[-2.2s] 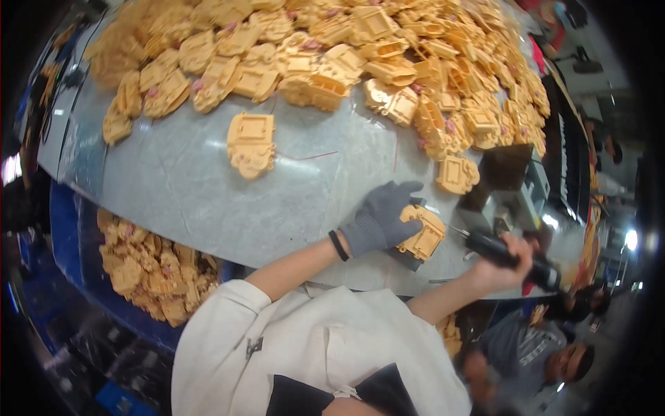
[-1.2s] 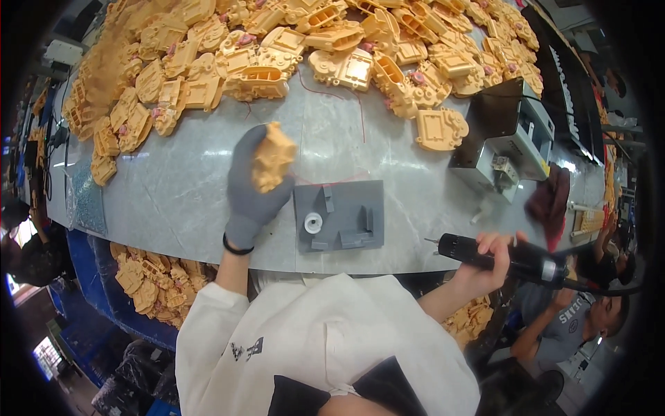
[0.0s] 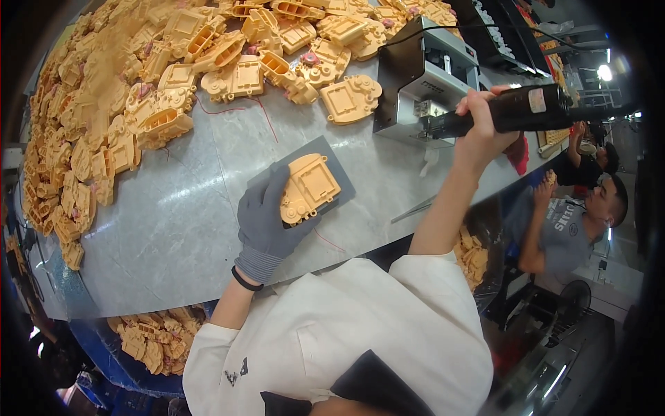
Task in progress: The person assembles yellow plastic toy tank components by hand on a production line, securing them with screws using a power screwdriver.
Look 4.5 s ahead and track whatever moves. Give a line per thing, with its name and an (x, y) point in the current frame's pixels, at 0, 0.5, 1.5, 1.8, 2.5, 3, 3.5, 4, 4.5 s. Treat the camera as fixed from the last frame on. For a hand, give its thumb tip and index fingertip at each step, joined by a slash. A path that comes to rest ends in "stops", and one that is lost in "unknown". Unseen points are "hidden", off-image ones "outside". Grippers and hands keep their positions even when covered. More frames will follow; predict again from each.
black power screwdriver: (499, 112) (457, 227) (432, 206) (436, 200) (500, 122) (404, 244) (379, 239) (481, 207) (494, 152)
yellow plastic tank component: (309, 189) (334, 183) (338, 186) (340, 185) (334, 184) (338, 184) (340, 184) (338, 185) (334, 184)
grey assembly jig: (306, 182) (326, 182) stops
left hand: (312, 214)/(287, 167) (329, 215)/(314, 165) (329, 217)/(315, 165) (329, 216)/(317, 165) (326, 215)/(312, 165) (328, 216)/(315, 164) (329, 218)/(316, 163) (329, 217)/(315, 168) (328, 215)/(310, 167)
right hand: (475, 93)/(494, 89) (414, 219)/(461, 178) (388, 194)/(431, 177) (380, 190)/(421, 168) (468, 106)/(487, 99) (344, 239)/(378, 198) (326, 229)/(354, 203) (456, 187)/(489, 155) (468, 130)/(490, 119)

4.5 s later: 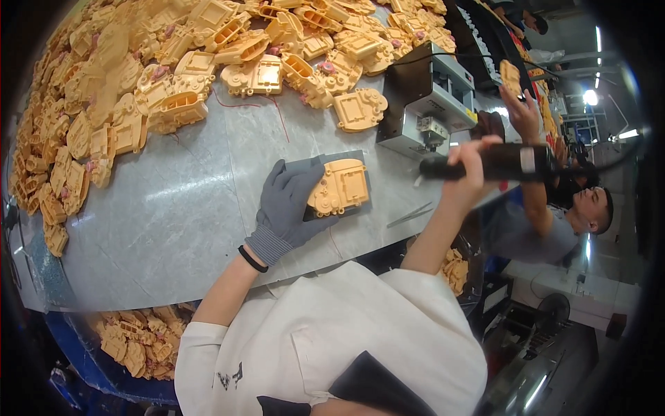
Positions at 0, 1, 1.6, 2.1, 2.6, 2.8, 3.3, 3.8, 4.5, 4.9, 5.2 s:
black power screwdriver: (488, 163) (424, 134) (419, 133) (494, 212) (471, 214) (484, 230) (463, 220) (517, 164) (490, 176) (433, 192) (431, 194)
yellow plastic tank component: (338, 187) (338, 190) (340, 186) (110, 279) hidden hidden hidden hidden hidden hidden hidden
yellow plastic tank component: (177, 111) (177, 111) (177, 111) (177, 111) (177, 111) (194, 112) (349, 184) (348, 185) (345, 183) stops
left hand: (331, 216)/(320, 168) (332, 220)/(318, 168) (337, 216)/(321, 162) (132, 299)/(112, 301) (126, 170)/(97, 149) (184, 127)/(175, 101) (336, 179)/(341, 148) (334, 196)/(333, 161) (341, 216)/(331, 171) (329, 216)/(318, 192) (320, 206)/(315, 196)
right hand: (467, 143)/(486, 135) (355, 132)/(386, 107) (354, 131)/(385, 110) (497, 200)/(511, 187) (474, 202)/(485, 188) (483, 216)/(495, 204) (457, 213)/(470, 194) (510, 142)/(530, 136) (482, 161)/(499, 145) (427, 188)/(452, 146) (425, 190)/(451, 148)

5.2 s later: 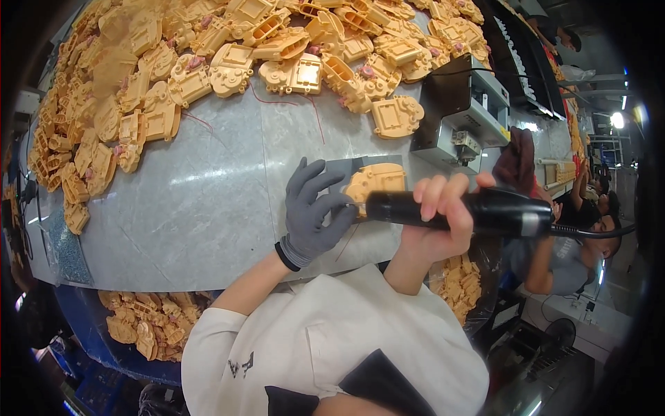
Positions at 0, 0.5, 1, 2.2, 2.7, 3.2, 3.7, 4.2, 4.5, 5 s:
black power screwdriver: (460, 211) (466, 216) (465, 215) (458, 224) (451, 222) (533, 164) (489, 228) (478, 221) (476, 217) (540, 165)
left hand: (349, 210)/(346, 200) (348, 210)/(349, 202) (348, 211)/(350, 200) (366, 220)/(364, 172) stops
right hand: (455, 207)/(484, 168) (467, 216)/(495, 177) (462, 212)/(492, 173) (409, 212)/(451, 184) (391, 209)/(428, 187) (523, 140)/(544, 137) (455, 210)/(495, 182) (432, 201)/(471, 186) (428, 199)/(468, 185) (529, 137)/(543, 136)

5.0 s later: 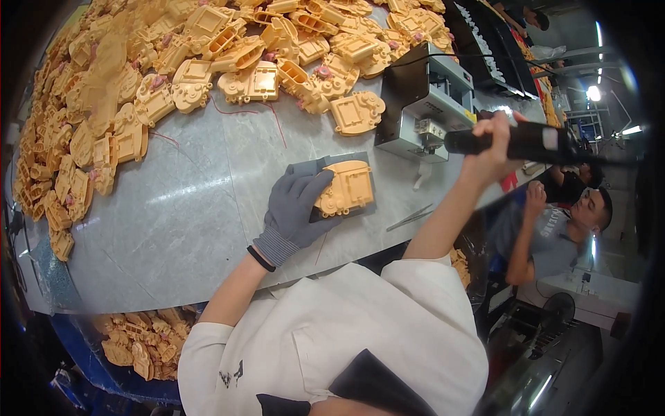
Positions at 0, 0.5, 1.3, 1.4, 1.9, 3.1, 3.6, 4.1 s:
black power screwdriver: (509, 142) (462, 193) (412, 133) (416, 149) (457, 200) (394, 154) (352, 160) (423, 218)
yellow plastic tank component: (344, 188) (343, 187) (343, 189) (343, 191) (342, 188) (346, 189) (348, 193) (343, 219)
grey assembly jig: (331, 187) (331, 187) (331, 187) (331, 187) (331, 187) (328, 177) (333, 179) (329, 202)
left hand: (338, 215)/(330, 173) (336, 215)/(324, 167) (338, 217)/(327, 169) (338, 219)/(331, 169) (340, 213)/(325, 161) (345, 216)/(327, 161) (336, 221)/(326, 177) (336, 240)/(326, 202)
right hand: (494, 115)/(510, 113) (437, 179)/(464, 146) (350, 133)/(380, 106) (352, 145)/(381, 117) (436, 189)/(468, 149) (385, 147)/(416, 102) (354, 161)/(374, 119) (429, 225)/(466, 197)

